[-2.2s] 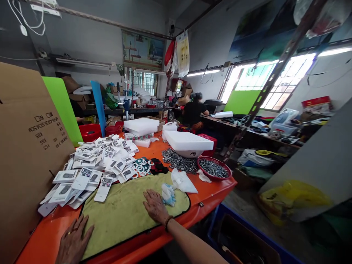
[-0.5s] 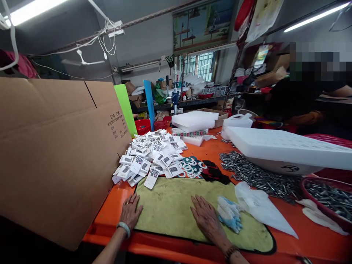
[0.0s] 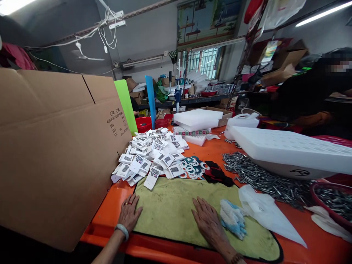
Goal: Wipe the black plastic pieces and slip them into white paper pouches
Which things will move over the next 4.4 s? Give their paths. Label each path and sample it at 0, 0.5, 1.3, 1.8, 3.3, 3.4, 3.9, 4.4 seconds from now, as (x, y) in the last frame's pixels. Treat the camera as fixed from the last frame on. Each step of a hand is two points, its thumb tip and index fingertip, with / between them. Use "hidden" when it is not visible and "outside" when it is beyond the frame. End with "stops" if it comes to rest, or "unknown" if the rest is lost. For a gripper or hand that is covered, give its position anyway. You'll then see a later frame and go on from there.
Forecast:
left hand: (139, 207)/(138, 197) (139, 206)/(139, 197) (174, 219)/(172, 204) (174, 219)/(172, 204) (177, 220)/(173, 204) stops
right hand: (194, 211)/(193, 200) (194, 211)/(193, 200) (194, 211)/(193, 200) (194, 210)/(193, 200) (156, 159)/(156, 162) (153, 157)/(153, 159) (143, 149)/(143, 151) (141, 148)/(141, 150)

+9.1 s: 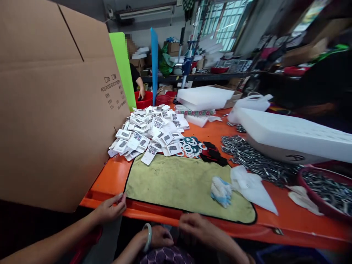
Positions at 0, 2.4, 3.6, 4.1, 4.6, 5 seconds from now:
black plastic piece: hidden (144, 112) (144, 112) (146, 122) (149, 137) (154, 159)
black plastic piece: hidden (144, 110) (144, 110) (144, 109) (145, 108) (156, 156)
black plastic piece: hidden (144, 112) (144, 112) (145, 119) (147, 131) (150, 152)
right hand: (180, 223)/(182, 232) (139, 197)/(133, 192) (144, 108)/(148, 106) unknown

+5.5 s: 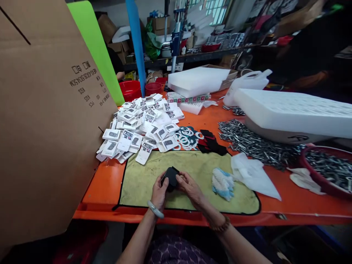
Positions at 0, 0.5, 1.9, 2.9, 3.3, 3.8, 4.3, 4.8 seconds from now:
black plastic piece: (171, 181) (174, 191) (145, 194) (141, 197) (134, 192) (130, 189) (135, 190) (136, 189)
black plastic piece: (172, 177) (175, 185) (176, 184) (154, 194) (156, 187) (157, 180) (153, 188) (153, 188)
black plastic piece: (172, 179) (177, 192) (172, 199) (153, 210) (153, 210) (153, 210) (153, 210) (165, 196)
left hand: (168, 178)/(167, 172) (169, 182)/(169, 181) (141, 190)/(146, 188) (138, 190)/(141, 186) (128, 186)/(129, 182) (124, 188)/(122, 184) (133, 194)/(126, 184) (138, 193)/(136, 180)

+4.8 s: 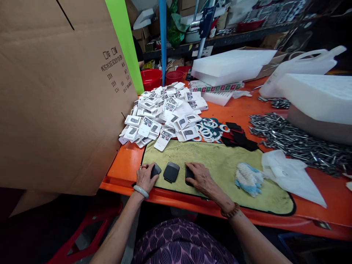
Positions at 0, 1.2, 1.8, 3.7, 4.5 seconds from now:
blue and white wiping cloth: (249, 179) (249, 179) (249, 179) (178, 185) (208, 183)
black plastic piece: (155, 171) (152, 170) (152, 170) (170, 174) (155, 168)
left hand: (156, 175)/(154, 164) (175, 183)/(172, 169) (173, 180)/(174, 171) (168, 176)/(164, 173) (158, 172)/(153, 165)
right hand: (189, 178)/(185, 165) (189, 185)/(189, 175) (279, 170)/(282, 161) (177, 164)/(172, 172) (210, 174)/(207, 173)

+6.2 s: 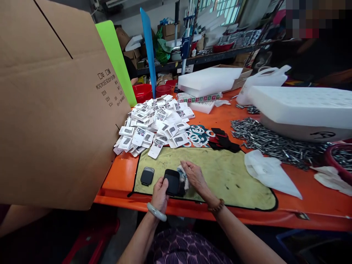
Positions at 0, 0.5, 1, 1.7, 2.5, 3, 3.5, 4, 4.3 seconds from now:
blue and white wiping cloth: (183, 177) (184, 193) (186, 194) (187, 197) (191, 198) (180, 178) (194, 202) (187, 198) (192, 196)
black plastic piece: (172, 182) (163, 178) stops
black plastic piece: (181, 189) (178, 184) (178, 185) (178, 191) (177, 194) (179, 190) (181, 186) (175, 182) (173, 182)
left hand: (168, 177)/(170, 177) (164, 186)/(163, 174) unknown
right hand: (181, 160)/(180, 168) (180, 195)/(179, 179) (178, 197)/(180, 181) (178, 198)/(180, 188) (178, 192)/(182, 180) (179, 184)/(174, 182) (183, 186)/(184, 187) (178, 183)/(181, 180) (187, 179)/(189, 180)

